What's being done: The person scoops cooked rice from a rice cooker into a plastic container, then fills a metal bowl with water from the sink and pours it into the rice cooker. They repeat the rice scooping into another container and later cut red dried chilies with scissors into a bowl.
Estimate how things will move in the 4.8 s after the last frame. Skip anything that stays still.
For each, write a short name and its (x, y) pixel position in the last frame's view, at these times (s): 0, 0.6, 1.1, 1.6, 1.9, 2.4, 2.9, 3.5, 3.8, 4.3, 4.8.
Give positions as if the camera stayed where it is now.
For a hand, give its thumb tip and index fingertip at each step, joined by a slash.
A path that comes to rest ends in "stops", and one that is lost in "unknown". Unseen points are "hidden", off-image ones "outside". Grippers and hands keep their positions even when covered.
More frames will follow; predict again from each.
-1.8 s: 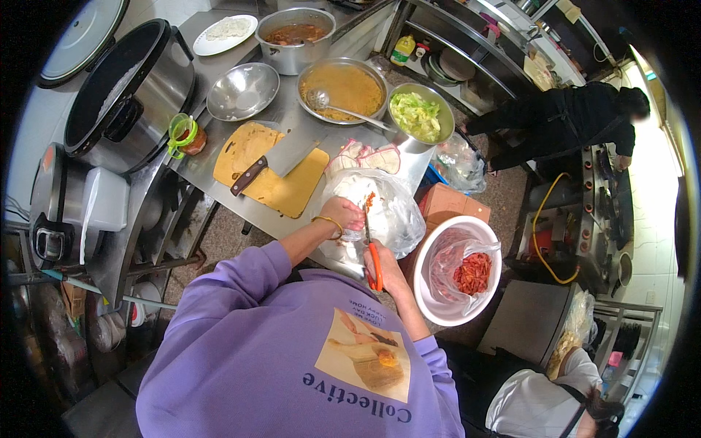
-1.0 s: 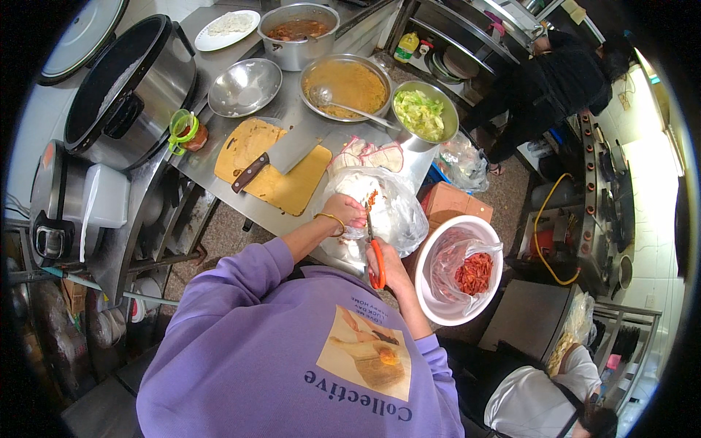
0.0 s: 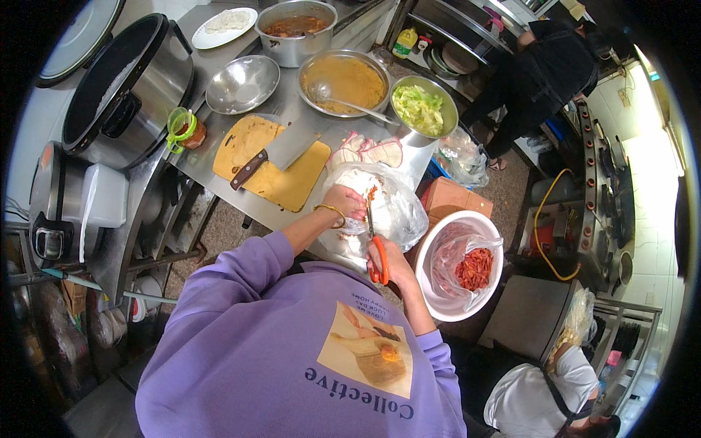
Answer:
orange-handled scissors: (373, 238) (378, 236) (395, 234) (395, 230) (420, 245) (429, 236) (433, 234) (422, 274) (450, 316) (454, 334) (465, 325)
clear plastic bag for cut chilies: (376, 208) (376, 208) (376, 208) (364, 216) (368, 211) (375, 207) (369, 226) (371, 195) stops
handful of dried red chilies: (366, 208) (362, 209) (361, 218) (353, 219) stops
left hand: (367, 205)/(364, 205) (362, 199)/(359, 199) (342, 228)/(350, 227) (329, 242)/(332, 237) (333, 237)/(337, 235) (336, 243)/(341, 240) (347, 246)/(366, 194) (390, 196)/(405, 179) (459, 260)/(470, 261) (464, 271)/(463, 271) (463, 281)/(466, 278)
right hand: (370, 244)/(370, 252) (373, 241)/(371, 249) (388, 239)/(392, 248) (396, 234)/(399, 233) (408, 241)/(418, 236) (415, 232)/(425, 226) (421, 233)/(431, 222) (412, 274)/(417, 266) (443, 309)/(447, 304) (450, 329)/(452, 325) (460, 319)/(462, 314)

